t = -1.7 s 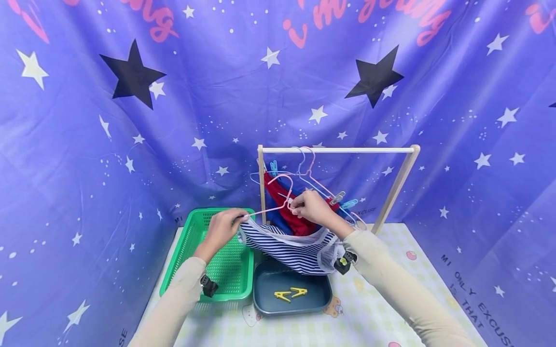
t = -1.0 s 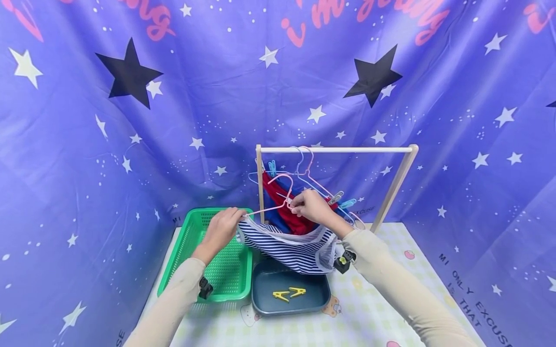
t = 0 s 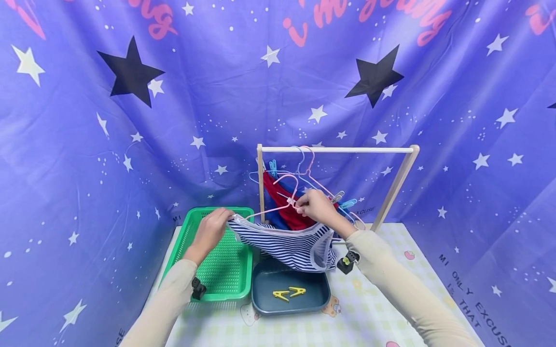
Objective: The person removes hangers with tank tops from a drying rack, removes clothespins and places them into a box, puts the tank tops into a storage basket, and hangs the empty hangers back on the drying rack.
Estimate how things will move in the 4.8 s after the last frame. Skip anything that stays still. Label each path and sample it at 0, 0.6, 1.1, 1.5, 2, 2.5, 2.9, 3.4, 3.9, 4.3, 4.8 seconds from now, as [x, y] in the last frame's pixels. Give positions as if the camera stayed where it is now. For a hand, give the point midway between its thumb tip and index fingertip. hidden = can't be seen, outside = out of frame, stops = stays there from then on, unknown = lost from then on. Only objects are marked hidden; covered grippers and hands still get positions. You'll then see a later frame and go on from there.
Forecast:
navy and white striped tank top: [289, 247] [289, 244] [287, 241] [287, 241] [289, 245] [294, 251] [301, 256] [304, 260] [304, 260] stops
pink wire hanger: [291, 212] [295, 212] [299, 208] [293, 206] [282, 205] [273, 207] [265, 208] [263, 207] [258, 206] [251, 203] [246, 196]
left hand: [235, 216] [231, 217] [227, 220] [230, 223] [238, 228] [257, 231] [286, 237] [301, 241] [301, 242] [304, 247] [304, 250]
right hand: [305, 210] [308, 209] [314, 205] [308, 200] [297, 203] [285, 206] [277, 208] [273, 208] [268, 207] [262, 204] [258, 196]

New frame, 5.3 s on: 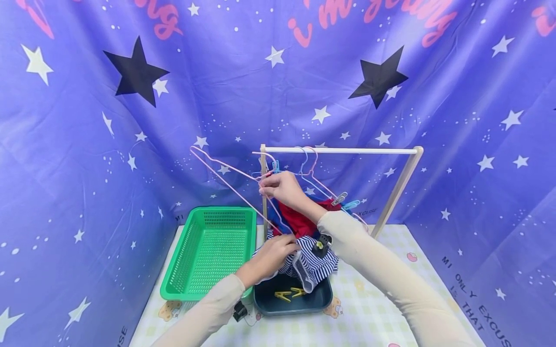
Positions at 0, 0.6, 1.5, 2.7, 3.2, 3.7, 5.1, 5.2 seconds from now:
navy and white striped tank top: [304, 264] [301, 262] [291, 254] [283, 223] [280, 210] [270, 197] [210, 197] [212, 204]
pink wire hanger: [250, 189] [271, 205] [293, 224] [301, 218] [303, 216] [302, 216] [294, 218] [295, 218]
left hand: [302, 251] [294, 246] [281, 227] [274, 171] [269, 149] [248, 117] [192, 123] [196, 131]
right hand: [267, 190] [286, 204] [305, 224] [311, 219] [313, 217] [312, 216] [306, 216] [306, 216]

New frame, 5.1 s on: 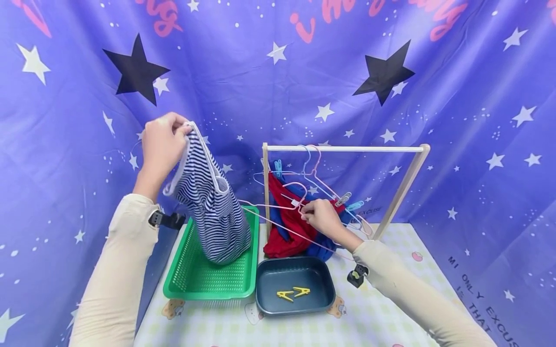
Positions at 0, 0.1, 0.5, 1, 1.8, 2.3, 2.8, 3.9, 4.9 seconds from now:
navy and white striped tank top: [211, 198] [213, 204] [216, 213] [220, 226] [224, 242] [224, 246] [223, 247] [225, 249] [227, 249]
left hand: [193, 122] [196, 131] [204, 149] [210, 168] [223, 204] [223, 210] [210, 206] [213, 228] [215, 242]

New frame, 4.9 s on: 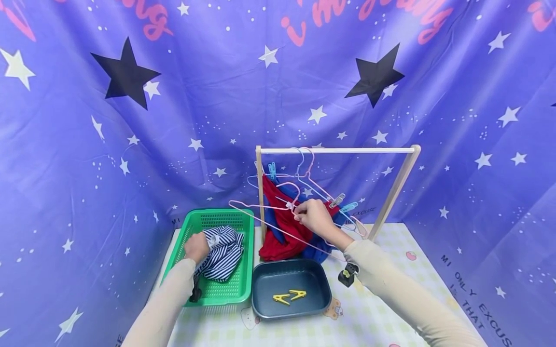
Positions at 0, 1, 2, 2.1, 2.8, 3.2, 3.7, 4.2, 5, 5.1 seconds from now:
navy and white striped tank top: [222, 254] [220, 252] [209, 251] stops
pink wire hanger: [290, 220] [289, 222] [288, 220] [289, 220] [287, 190] [314, 151] [375, 138] [403, 158] [400, 180] [399, 180]
left hand: [210, 246] [215, 257] [253, 251] [256, 255] [258, 259] stops
right hand: [302, 217] [301, 222] [300, 219] [299, 218] [302, 187] [334, 148] [393, 132] [424, 152] [419, 175] [418, 176]

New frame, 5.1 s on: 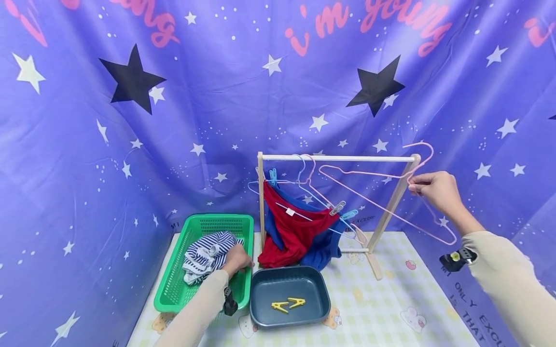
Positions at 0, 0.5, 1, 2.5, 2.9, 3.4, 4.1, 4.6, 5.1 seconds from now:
pink wire hanger: [399, 188] [391, 190] [388, 194] stops
right hand: [418, 184] [409, 186] [405, 190] [405, 192] [404, 191] [404, 190] [407, 175] [364, 161] [324, 175]

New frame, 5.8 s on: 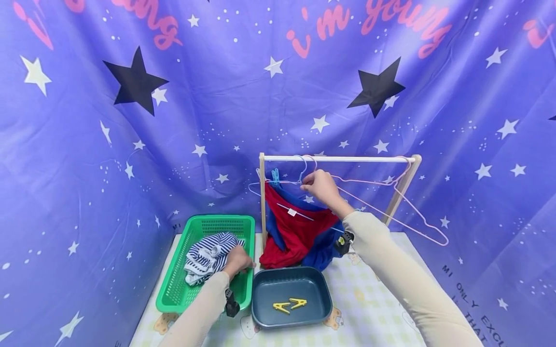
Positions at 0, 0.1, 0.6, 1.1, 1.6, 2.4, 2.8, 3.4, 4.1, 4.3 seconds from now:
light blue wire hanger: [301, 185] [301, 185] [301, 185] [300, 186] [302, 184] [310, 188] [318, 196] [332, 202] [336, 210] [332, 211]
red tank top: [295, 229] [295, 229] [295, 231] [296, 230] [296, 227] [299, 231] [304, 233] [309, 235] [311, 240] [309, 242]
right hand: [309, 186] [307, 187] [306, 187] [306, 186] [307, 183] [317, 188] [325, 193] [341, 198] [346, 208] [343, 210]

